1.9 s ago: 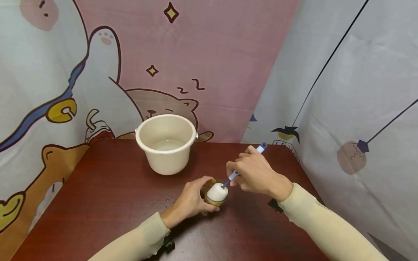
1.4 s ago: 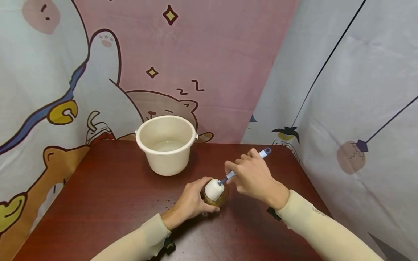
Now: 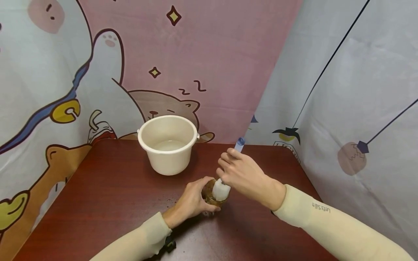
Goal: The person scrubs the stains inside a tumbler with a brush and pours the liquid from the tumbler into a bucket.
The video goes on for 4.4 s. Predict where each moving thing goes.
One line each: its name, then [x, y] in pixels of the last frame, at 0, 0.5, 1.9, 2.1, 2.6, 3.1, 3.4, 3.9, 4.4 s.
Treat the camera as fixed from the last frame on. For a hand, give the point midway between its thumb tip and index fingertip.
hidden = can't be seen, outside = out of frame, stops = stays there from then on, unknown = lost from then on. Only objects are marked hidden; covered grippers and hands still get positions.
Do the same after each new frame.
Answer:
blue-handled white sponge brush: [228, 172] [231, 172] [233, 173] [233, 173] [236, 173] [242, 173] [246, 173] [249, 171] [249, 169]
right hand: [232, 169] [236, 172] [234, 178] [234, 177] [238, 176] [242, 177] [246, 177] [250, 175] [249, 170]

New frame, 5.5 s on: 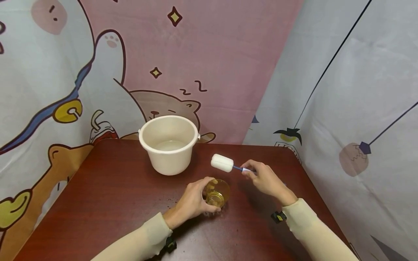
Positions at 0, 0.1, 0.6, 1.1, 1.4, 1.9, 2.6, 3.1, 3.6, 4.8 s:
blue-handled white sponge brush: [246, 170] [246, 170] [248, 171] [250, 172] [251, 174] [251, 175] [251, 176] [251, 175] [228, 164] [228, 164]
right hand: [247, 171] [247, 171] [250, 171] [252, 172] [253, 173] [253, 176] [253, 177] [252, 172] [233, 155] [195, 131]

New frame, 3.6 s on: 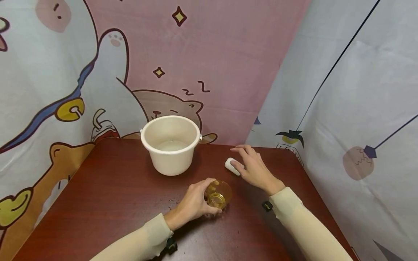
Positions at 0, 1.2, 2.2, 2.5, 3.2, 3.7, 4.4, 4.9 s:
amber glass tumbler: [219, 195] [218, 195] [218, 195] [215, 193] [201, 182] [190, 172] [176, 148] [167, 132]
left hand: [224, 198] [224, 197] [223, 197] [220, 195] [207, 184] [194, 174] [179, 150] [170, 133]
right hand: [235, 157] [197, 132] unknown

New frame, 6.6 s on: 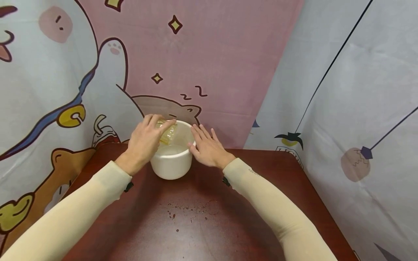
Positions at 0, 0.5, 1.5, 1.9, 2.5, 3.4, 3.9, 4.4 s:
amber glass tumbler: [167, 134] [166, 134] [164, 133] [165, 133] [171, 150] [186, 190] [189, 198] [189, 199]
left hand: [169, 128] [169, 128] [168, 132] [169, 133] [176, 150] [190, 190] [193, 200] [194, 202]

